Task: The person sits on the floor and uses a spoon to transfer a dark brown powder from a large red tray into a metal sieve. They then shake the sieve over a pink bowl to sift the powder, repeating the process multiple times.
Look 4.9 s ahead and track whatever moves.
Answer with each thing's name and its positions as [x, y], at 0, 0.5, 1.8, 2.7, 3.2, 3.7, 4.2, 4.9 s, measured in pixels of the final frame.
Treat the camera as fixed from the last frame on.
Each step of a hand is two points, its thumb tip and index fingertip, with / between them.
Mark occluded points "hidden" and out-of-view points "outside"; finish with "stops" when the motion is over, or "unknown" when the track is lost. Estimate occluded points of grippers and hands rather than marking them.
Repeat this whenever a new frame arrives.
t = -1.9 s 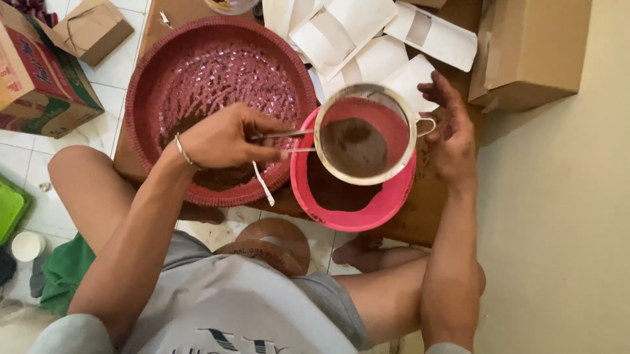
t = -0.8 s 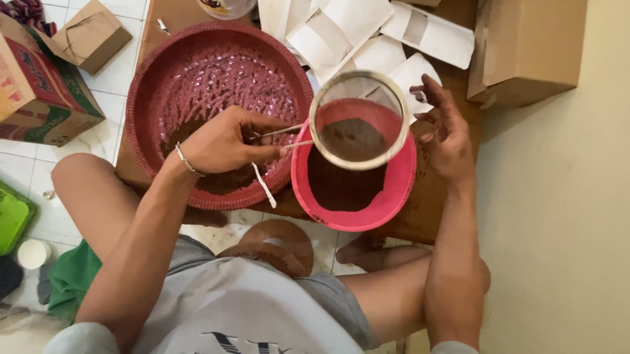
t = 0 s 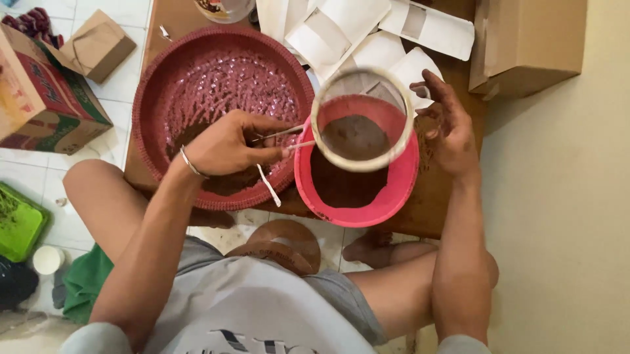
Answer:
round metal mesh sieve: [362, 119] [189, 102] [171, 123] [191, 128] [178, 122] [177, 123] [183, 124] [172, 115]
metal spoon: [264, 178] [264, 178] [246, 150] [219, 143] [261, 141] [254, 148] [218, 132] [262, 161]
left hand: [279, 162]/[291, 134] [153, 170]/[154, 148] [148, 177]/[151, 162] [168, 183]/[169, 168] [155, 176]/[160, 163] [152, 177]/[156, 163] [161, 177]/[165, 168] [152, 170]/[157, 159]
right hand: [426, 139]/[425, 73] [334, 174]/[332, 169] [233, 170]/[243, 170] [214, 171]/[207, 153] [253, 167]/[255, 157] [252, 168]/[251, 164] [214, 164]/[204, 147] [257, 184]/[258, 177]

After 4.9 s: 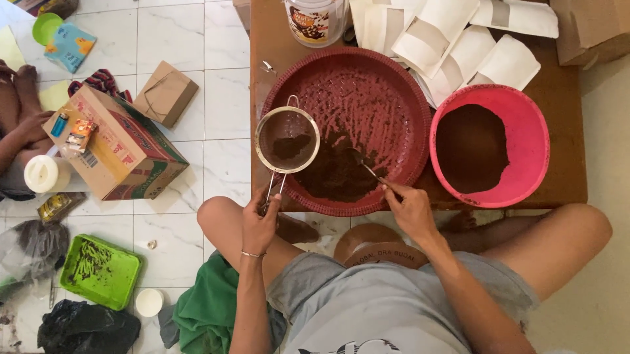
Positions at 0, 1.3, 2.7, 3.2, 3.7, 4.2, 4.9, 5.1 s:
round metal mesh sieve: [287, 140] [298, 143] [293, 144] [278, 124] [279, 124] [269, 123] [279, 120] [283, 122]
metal spoon: [368, 169] [374, 167] [377, 144] [333, 156] [329, 129] [329, 186] [322, 182] [325, 172]
left hand: [277, 197]/[277, 186] [284, 199]/[283, 186] [277, 200]/[277, 187] [261, 188]/[262, 171] [262, 190]/[261, 173] [253, 190]/[254, 172] [259, 190]/[258, 170] [263, 189]/[263, 172]
right hand: [386, 189]/[380, 183] [387, 184]/[382, 177] [391, 168]/[386, 156] [354, 175]/[344, 166] [339, 148]/[336, 137] [361, 193]/[346, 187] [352, 193]/[336, 186] [353, 185]/[344, 179]

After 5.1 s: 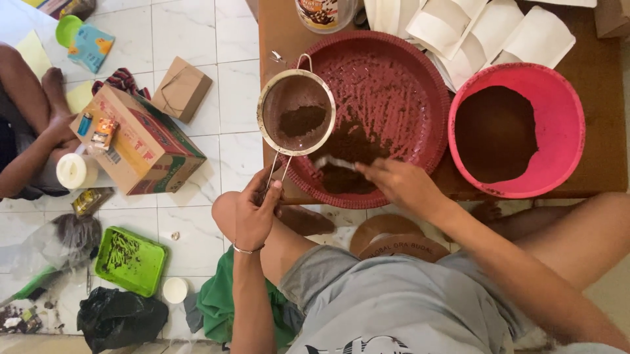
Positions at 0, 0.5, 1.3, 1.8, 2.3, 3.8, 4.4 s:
round metal mesh sieve: [296, 112] [302, 115] [307, 118] [311, 120] [318, 123] [322, 126] [325, 129]
metal spoon: [341, 163] [329, 162] [353, 173] [378, 156] [426, 164] [388, 170] [396, 169]
left hand: [277, 183]/[277, 165] [280, 185]/[282, 166] [287, 185]/[287, 167] [290, 188]/[290, 169] [294, 190]/[294, 172] [297, 192]/[297, 174] [299, 193]/[300, 177]
right hand: [371, 177]/[361, 170] [361, 170]/[345, 168] [384, 183]/[367, 178] [416, 174]/[405, 164] [437, 193]/[433, 179] [398, 204]/[395, 182] [408, 203]/[404, 181]

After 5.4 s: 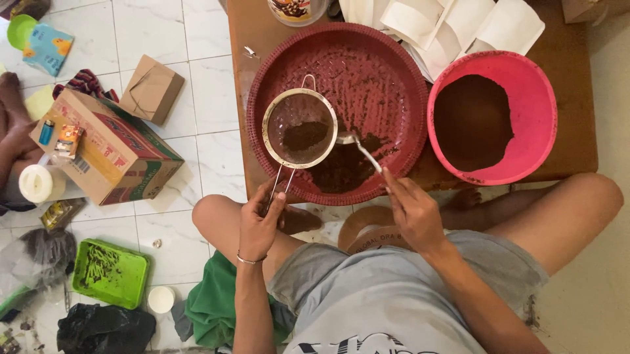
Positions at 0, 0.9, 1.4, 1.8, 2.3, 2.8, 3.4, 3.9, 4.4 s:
metal spoon: [365, 152] [395, 149] [367, 183] [371, 158] [403, 141] [364, 157] [389, 137] [366, 154] [395, 138]
right hand: [389, 190]/[380, 169] [408, 184]/[403, 162] [379, 211]/[374, 193] [386, 190]/[378, 169] [417, 172]/[415, 152] [379, 193]/[374, 174] [404, 169]/[402, 150] [379, 186]/[374, 168] [409, 172]/[407, 152]

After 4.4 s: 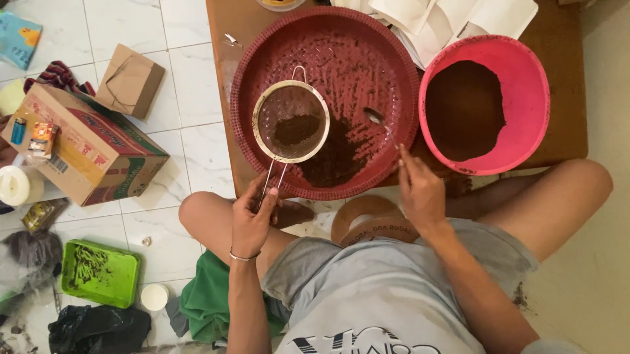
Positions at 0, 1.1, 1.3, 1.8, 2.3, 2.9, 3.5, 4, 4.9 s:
round metal mesh sieve: [290, 121] [296, 121] [296, 121] [293, 122] [292, 122] [286, 122] [291, 120] [278, 114] [371, 98]
metal spoon: [387, 131] [387, 149] [359, 164] [364, 137] [360, 172] [362, 141] [364, 173] [351, 137] [374, 166]
left hand: [273, 192]/[272, 173] [277, 191]/[275, 173] [278, 192]/[277, 173] [275, 193]/[273, 175] [275, 192]/[273, 176] [270, 193]/[268, 175] [273, 193]/[271, 176] [264, 188]/[262, 172] [355, 175]/[342, 151]
right hand: [402, 166]/[399, 144] [399, 183]/[397, 163] [374, 195]/[366, 174] [380, 173]/[377, 150] [376, 203]/[370, 183] [387, 181]/[379, 159] [381, 191]/[375, 182] [375, 172]/[368, 151] [489, 153]/[469, 121]

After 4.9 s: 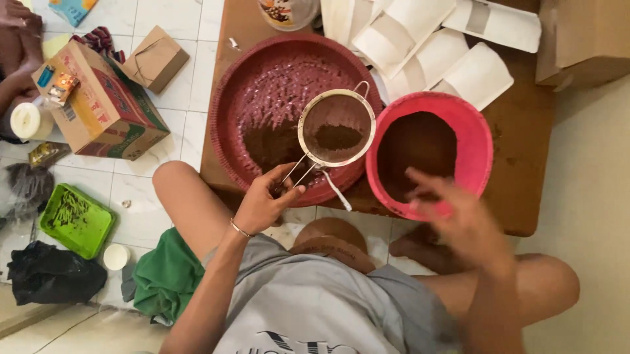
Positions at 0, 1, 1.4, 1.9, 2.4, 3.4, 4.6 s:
round metal mesh sieve: [337, 128] [438, 140] [451, 141] [463, 132] [480, 141] [494, 135] [495, 120]
left hand: [301, 192]/[299, 167] [374, 183]/[377, 161] [380, 179]/[385, 158] [388, 173]/[397, 149] [399, 174]/[410, 151] [416, 165]/[424, 142] [421, 153]/[421, 135]
right hand: [414, 208]/[408, 174] [492, 128]/[517, 77] [503, 120]/[524, 81] [525, 129]/[538, 77] [549, 125]/[561, 82] [559, 118]/[571, 77] [559, 124]/[585, 80]

